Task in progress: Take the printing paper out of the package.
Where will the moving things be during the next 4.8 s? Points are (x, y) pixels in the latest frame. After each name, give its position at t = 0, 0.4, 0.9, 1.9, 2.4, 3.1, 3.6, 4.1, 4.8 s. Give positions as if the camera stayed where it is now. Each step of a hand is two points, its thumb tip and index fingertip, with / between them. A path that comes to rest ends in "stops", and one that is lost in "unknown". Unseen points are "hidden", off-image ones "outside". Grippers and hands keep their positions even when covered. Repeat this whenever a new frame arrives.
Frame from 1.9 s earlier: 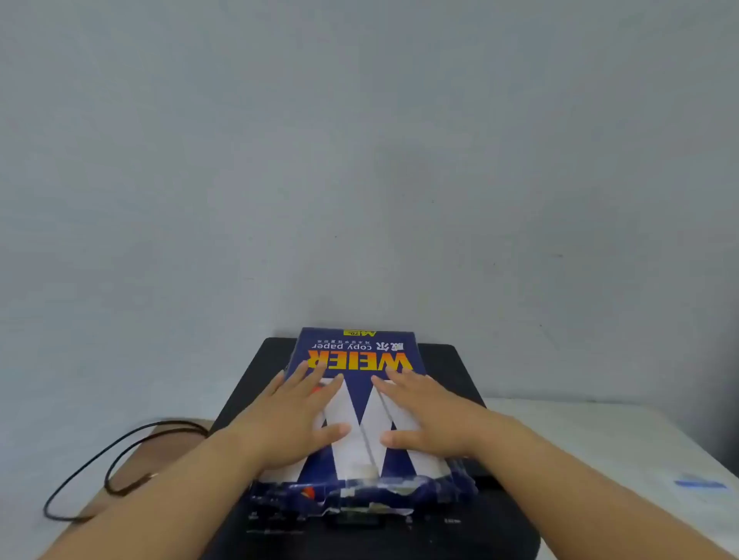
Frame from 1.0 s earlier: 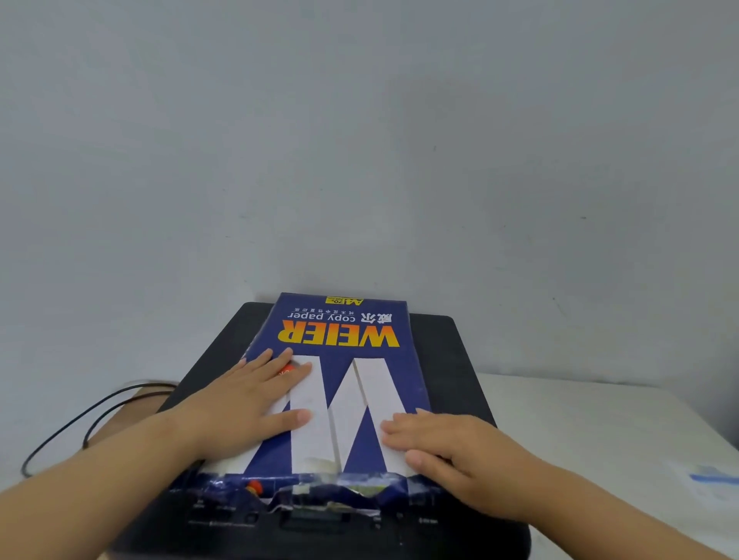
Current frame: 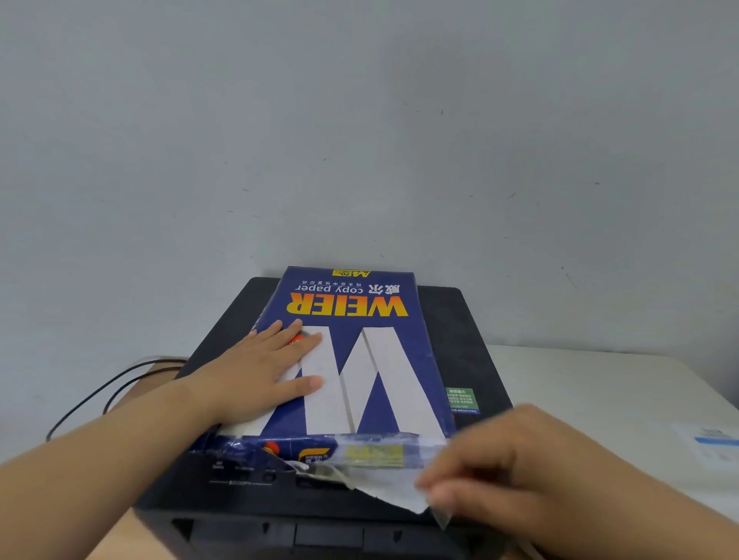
blue copy paper package: (343, 364) (342, 361) (345, 355) (359, 370) (351, 366) (341, 362) stops
left hand: (320, 381)/(324, 328) (321, 381)/(322, 328) (316, 357)/(322, 316) (311, 344)/(324, 311) (311, 343)/(323, 308) (306, 343)/(315, 313) stops
right hand: (404, 488)/(380, 470) outside/(304, 552) (260, 430)/(264, 396) unknown

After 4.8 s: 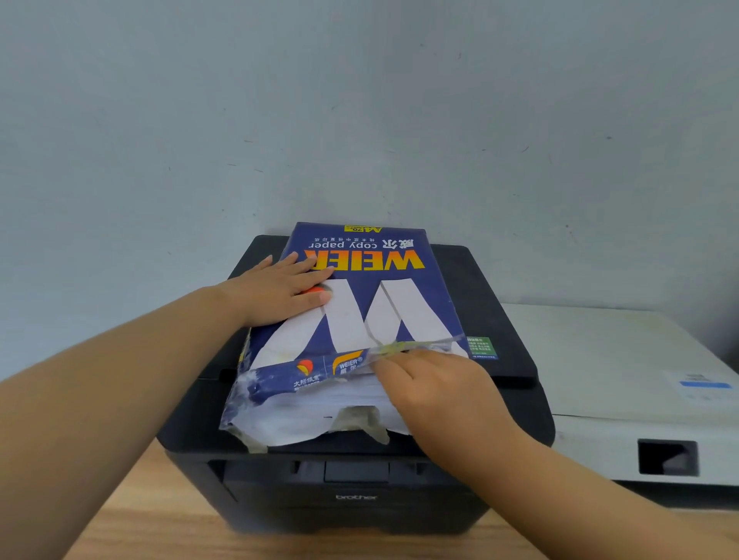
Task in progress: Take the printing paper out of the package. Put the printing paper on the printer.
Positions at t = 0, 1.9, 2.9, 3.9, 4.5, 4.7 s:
blue copy paper package: (356, 314) (385, 262) stops
stack of white printing paper: (346, 398) outside outside (639, 374) (618, 368) (620, 368)
left hand: (327, 293)/(333, 265) outside/(292, 558) (680, 544)/outside (610, 363)/(596, 366) (584, 359)/(559, 355) (586, 356)/(544, 341)
right hand: (401, 396)/(390, 388) outside/(485, 547) outside (688, 371)/(677, 372) (675, 370)/(674, 370) (674, 365)/(690, 356)

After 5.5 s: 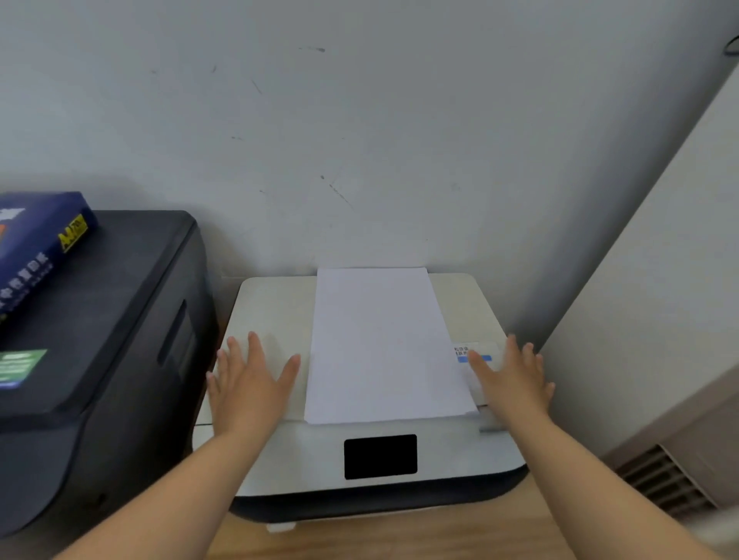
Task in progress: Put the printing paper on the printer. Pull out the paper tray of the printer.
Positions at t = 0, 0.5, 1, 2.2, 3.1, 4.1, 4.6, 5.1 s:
white printer paper tray: hidden (373, 514) (373, 514) (376, 519) (381, 528) outside outside outside
left hand: (293, 350)/(246, 326) (312, 535)/(227, 509) (307, 510)/(232, 502) (299, 525)/(234, 498) (284, 545)/(221, 495) outside outside outside
right hand: (472, 348)/(514, 331) (445, 513)/(501, 472) (455, 497)/(508, 470) (455, 509)/(498, 468) (470, 534)/(519, 468) outside outside outside

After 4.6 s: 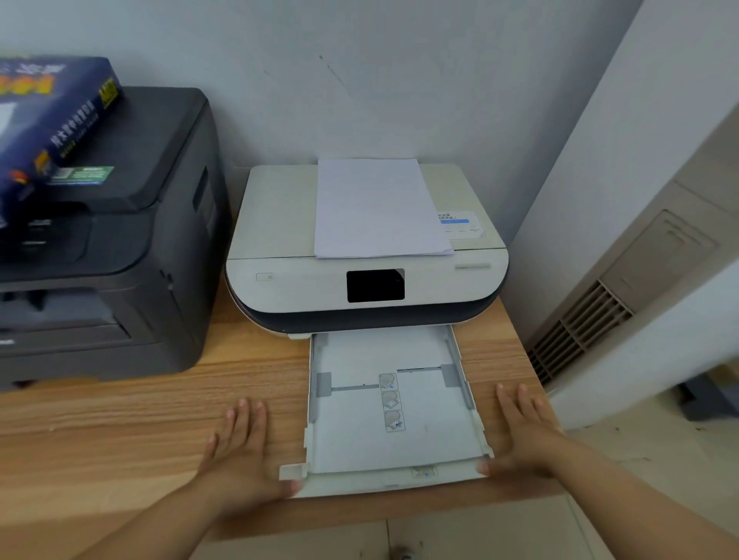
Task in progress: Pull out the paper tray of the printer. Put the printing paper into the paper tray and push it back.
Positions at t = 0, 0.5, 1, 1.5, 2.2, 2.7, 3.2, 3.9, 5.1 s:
stack of white printing paper: (375, 208) (375, 208) (375, 208) (375, 208) (381, 209) (383, 267) (410, 429) (402, 502) (395, 419)
left hand: (305, 476)/(259, 393) (304, 478)/(260, 396) (293, 474)/(266, 405) (315, 224)/(314, 234) (338, 228)/(330, 240) (331, 314)/(333, 311) (326, 505)/(334, 494) outside (329, 477)/(335, 466)
right hand: (472, 466)/(504, 379) (472, 464)/(502, 379) (495, 486)/(488, 383) (464, 226)/(465, 232) (441, 233)/(436, 234) (456, 295)/(441, 300) (490, 480)/(473, 486) (483, 559)/outside (479, 445)/(465, 442)

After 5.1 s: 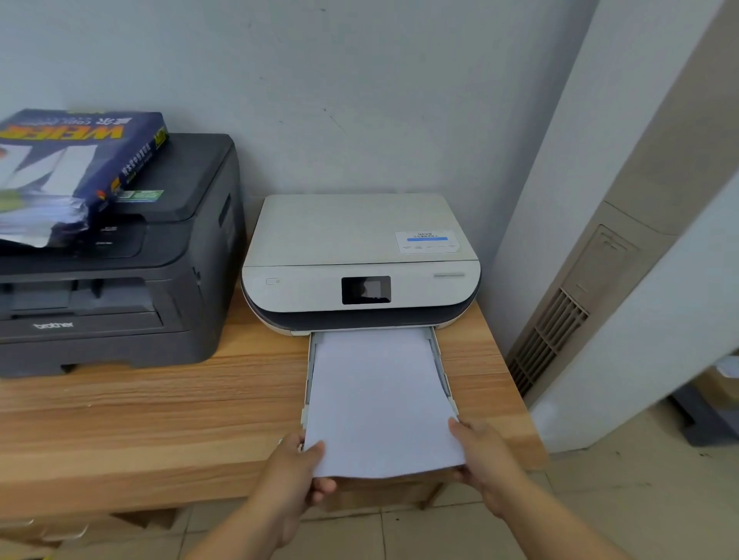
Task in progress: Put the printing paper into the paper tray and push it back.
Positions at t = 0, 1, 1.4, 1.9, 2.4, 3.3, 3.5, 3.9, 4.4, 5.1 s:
stack of white printing paper: (379, 398) (379, 381) stops
white printer paper tray: (440, 369) (440, 369) (440, 369) (380, 396) stops
left hand: (320, 441)/(326, 436) (335, 430)/(323, 392) (320, 482)/(316, 439) (332, 428)/(316, 385) (332, 425)/(315, 382) (328, 425)/(314, 384) (330, 427)/(315, 385) (330, 425)/(315, 383) (329, 424)/(312, 382) (329, 445)/(312, 399)
right hand: (449, 420)/(439, 421) (433, 425)/(438, 399) (439, 465)/(440, 431) (437, 418)/(442, 370) stops

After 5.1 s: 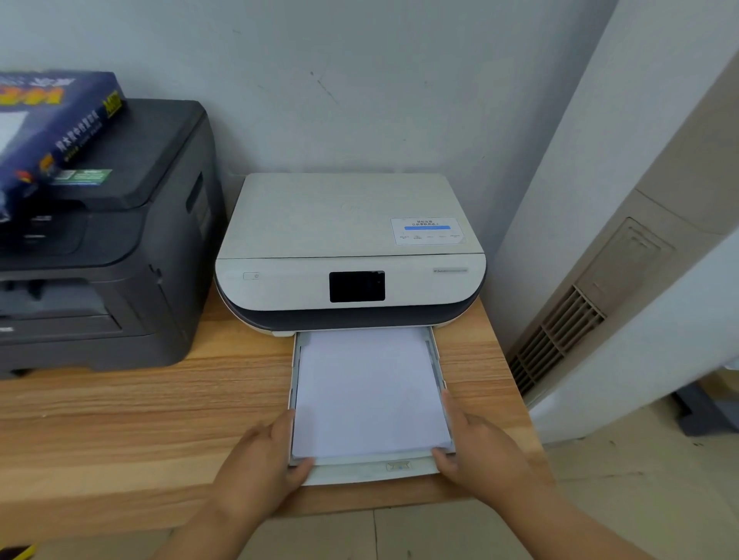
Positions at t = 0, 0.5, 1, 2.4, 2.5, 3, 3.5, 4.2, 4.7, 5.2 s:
left hand: (312, 463)/(294, 410) (311, 449)/(292, 399) (311, 378)/(293, 371) (296, 358)/(304, 356) (296, 359)/(300, 353) (295, 359)/(303, 358) (287, 398)/(302, 390) (289, 405)/(299, 398) (290, 527)/(242, 422) (298, 504)/(243, 424)
right hand: (432, 436)/(443, 374) (437, 436)/(445, 376) (430, 367)/(442, 361) (436, 358)/(427, 356) (434, 360)/(428, 352) (442, 356)/(426, 357) (455, 387)/(438, 389) (451, 394)/(435, 397) (440, 492)/(471, 397) (446, 493)/(494, 399)

